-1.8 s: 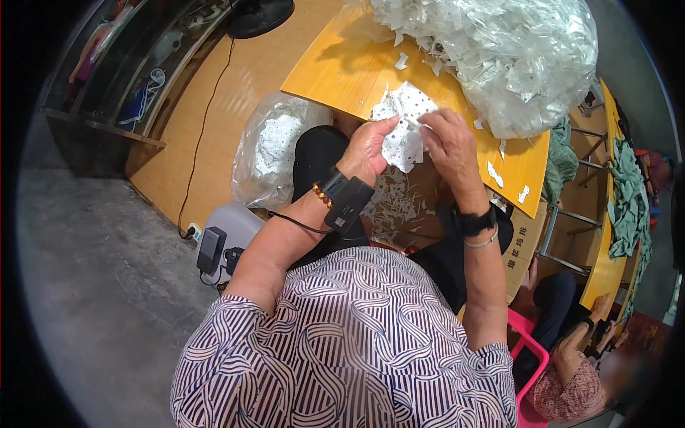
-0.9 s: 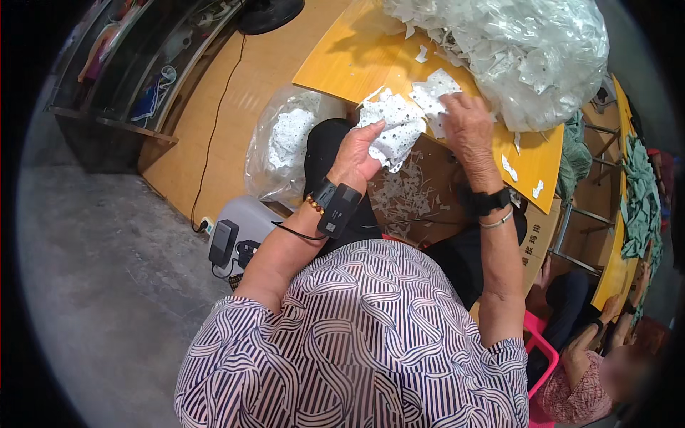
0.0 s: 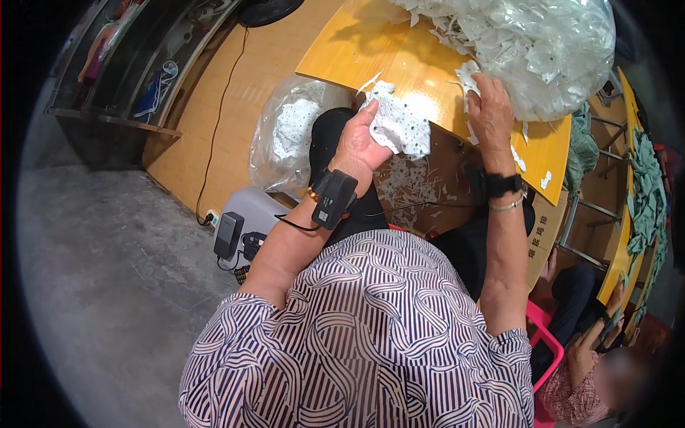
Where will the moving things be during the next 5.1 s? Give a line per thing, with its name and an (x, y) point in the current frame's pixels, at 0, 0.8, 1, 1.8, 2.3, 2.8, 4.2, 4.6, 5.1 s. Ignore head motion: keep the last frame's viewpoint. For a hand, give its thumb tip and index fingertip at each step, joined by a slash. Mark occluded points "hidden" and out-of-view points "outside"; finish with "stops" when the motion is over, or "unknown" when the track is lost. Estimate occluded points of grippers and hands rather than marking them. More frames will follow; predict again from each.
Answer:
white dotted fabric piece: (399, 123) (409, 175) (411, 179) (403, 183) (404, 190) (404, 194) (395, 211) (400, 210) (398, 163)
left hand: (374, 100)/(392, 93) (417, 158)/(427, 150) (425, 173)/(431, 158) (417, 166)/(427, 166) (420, 184)/(427, 180) (421, 189)/(432, 177) (420, 196)/(426, 192) (421, 193)/(421, 201) (388, 135)/(402, 131)
right hand: (473, 92)/(476, 86) (439, 151)/(430, 151) (440, 155)/(435, 157) (443, 164)/(432, 170) (437, 160)/(431, 162) (436, 168)/(439, 161) (408, 172)/(408, 167) (413, 164)/(416, 161) (433, 173)/(436, 160)

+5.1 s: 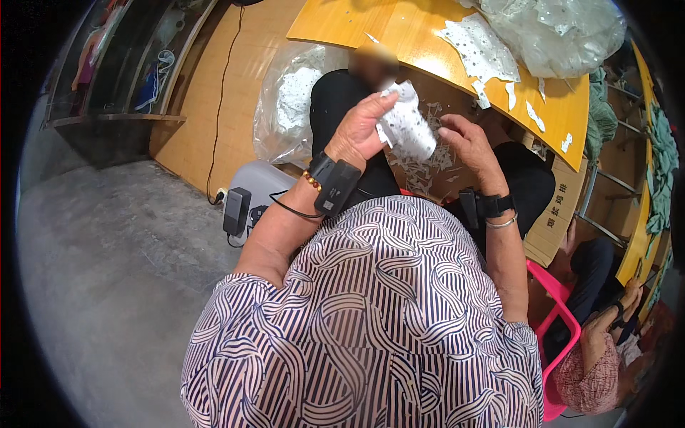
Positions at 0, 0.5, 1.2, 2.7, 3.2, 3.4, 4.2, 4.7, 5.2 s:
white dotted fabric piece: (406, 123) (410, 107) (417, 130) (409, 160) (394, 146) (394, 142) (267, 95) (295, 89) hidden
white dotted fabric piece: (481, 50) (481, 50) (481, 50) (481, 50) (481, 50) (481, 50) (475, 45) (465, 62) (454, 76)
left hand: (393, 94)/(408, 90) (381, 81)/(409, 79) (381, 128)/(388, 117) (422, 137)/(433, 136) (397, 113)/(409, 117) (390, 108)/(408, 114) (254, 83)/(261, 73) (277, 107)/(286, 102) (441, 121)/(463, 130)
right hand: (445, 134)/(448, 120) (442, 117)/(434, 116) (446, 114)/(441, 111) (430, 130)/(424, 121) (444, 133)/(443, 123) (432, 139)/(432, 123) (479, 77)/(483, 75) (505, 66)/(502, 69) (493, 65)/(490, 66)

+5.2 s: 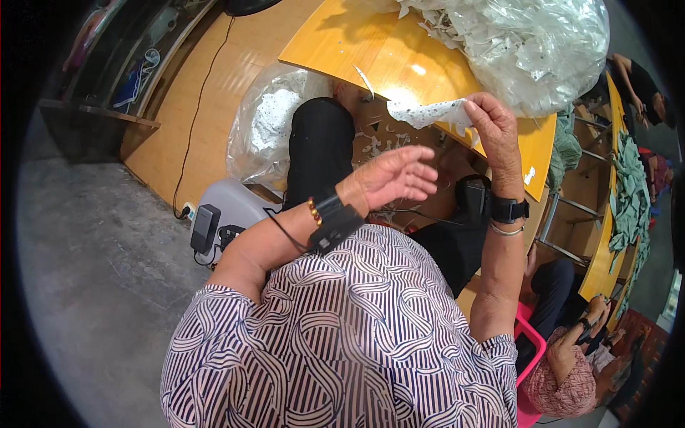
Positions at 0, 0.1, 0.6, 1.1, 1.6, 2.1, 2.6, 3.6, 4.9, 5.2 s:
white dotted fabric piece: (431, 113) (429, 122) (412, 128) (422, 131) (408, 172) (399, 169) (393, 163) (402, 174) (383, 164) (383, 160)
left hand: (415, 155)/(434, 164) (417, 130)/(439, 144) (402, 117)/(408, 111) (409, 132)/(418, 120) (388, 143)/(418, 151) (411, 156)/(417, 152) (400, 144)/(412, 140) (413, 186)/(421, 172) (373, 127)/(398, 145) (366, 118)/(394, 136)
right hand: (469, 105)/(465, 105) (461, 117)/(457, 117) (443, 153)/(445, 147) (446, 134)/(440, 125) (420, 166)/(408, 151) (422, 165)/(415, 146) (430, 162)/(428, 147) (434, 162)/(426, 159) (427, 170)/(436, 145) (407, 168)/(401, 165)

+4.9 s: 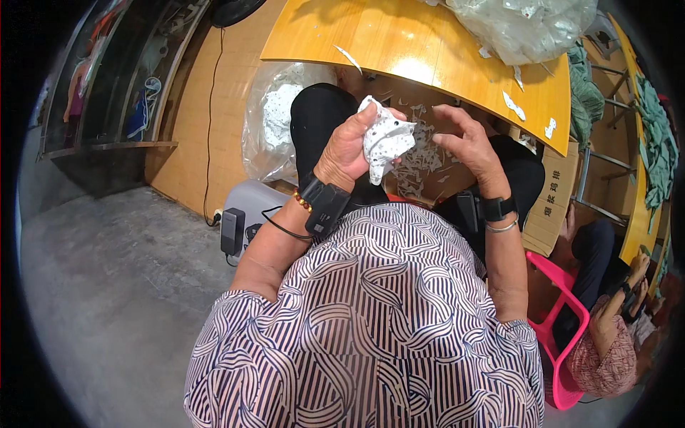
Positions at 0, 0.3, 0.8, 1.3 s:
left hand: (368, 103)/(400, 117) (360, 95)/(395, 108) (352, 94)/(379, 110) (375, 98)/(396, 130)
right hand: (440, 137)/(445, 109) (414, 139)/(409, 137) (427, 142)/(423, 141) (429, 138)/(420, 136)

